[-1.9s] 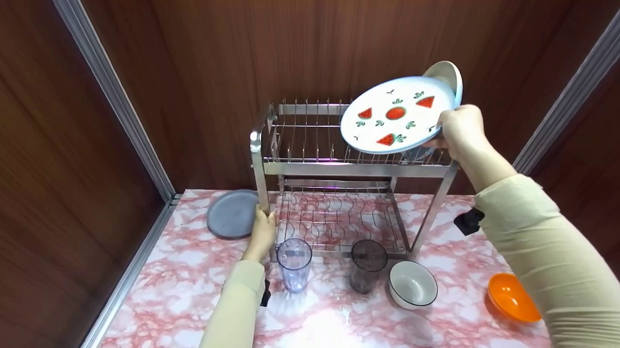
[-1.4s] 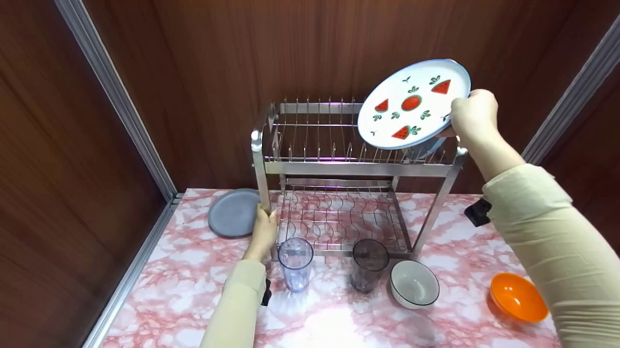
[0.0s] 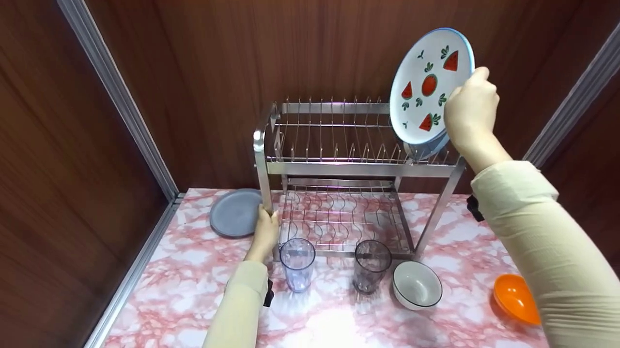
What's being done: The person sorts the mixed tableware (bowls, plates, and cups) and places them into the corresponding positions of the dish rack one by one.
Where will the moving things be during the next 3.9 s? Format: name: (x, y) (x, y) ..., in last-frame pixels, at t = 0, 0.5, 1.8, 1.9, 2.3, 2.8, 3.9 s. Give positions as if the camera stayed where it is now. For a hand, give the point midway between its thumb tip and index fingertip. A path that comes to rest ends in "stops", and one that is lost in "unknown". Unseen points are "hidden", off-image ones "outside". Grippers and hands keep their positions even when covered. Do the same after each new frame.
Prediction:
white plate with watermelon pattern: (430, 87) (421, 102) (418, 108) stops
right hand: (474, 79) (460, 89) (445, 99) (444, 100) (443, 104) (442, 108) (486, 133)

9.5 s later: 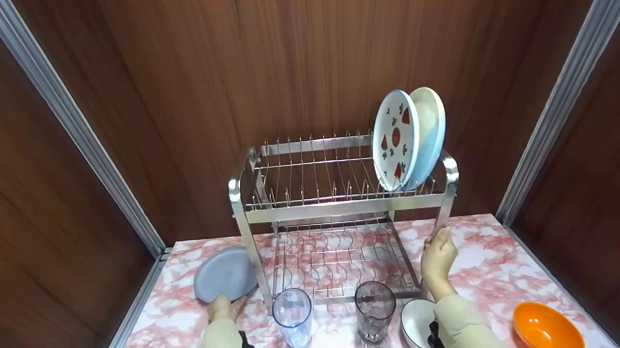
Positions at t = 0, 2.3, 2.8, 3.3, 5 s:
gray plate: (227, 275) hidden hidden (240, 309) (356, 271)
right hand: (442, 231) (441, 231) (440, 230) (401, 260) (399, 282)

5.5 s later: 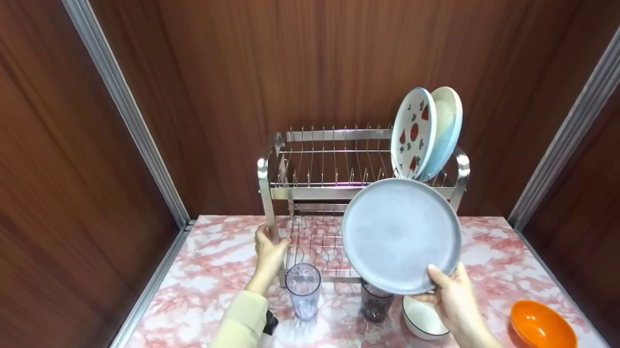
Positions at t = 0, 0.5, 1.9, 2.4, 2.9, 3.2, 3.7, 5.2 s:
gray plate: (401, 236) (423, 208) (437, 130) (431, 119) (418, 119) (405, 123) (392, 130) (399, 134)
right hand: (438, 252) (462, 222) (479, 143) (472, 129) (458, 120) (440, 122) (421, 122) (421, 120)

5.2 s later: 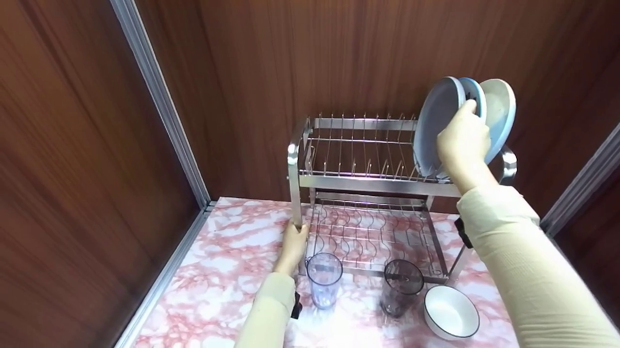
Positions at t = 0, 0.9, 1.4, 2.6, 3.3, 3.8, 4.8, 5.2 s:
right hand: (467, 112) (468, 121) (459, 126) (455, 155) (456, 201) (466, 252) (414, 295) (405, 294)

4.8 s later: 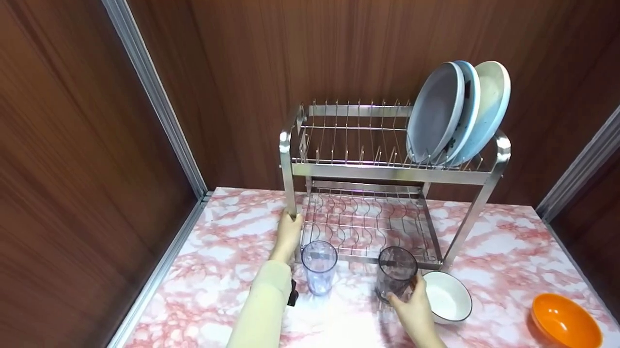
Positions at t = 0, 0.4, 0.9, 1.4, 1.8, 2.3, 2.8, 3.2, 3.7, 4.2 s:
dark smoky tumbler: (394, 275) (394, 273) (392, 273) (389, 274) (394, 270) (384, 243) (380, 222) (384, 204) (385, 203) (379, 204)
right hand: (408, 278) (399, 278) (393, 281) (389, 286) (391, 281) (397, 257) (399, 224) (402, 203) (398, 192) (392, 191)

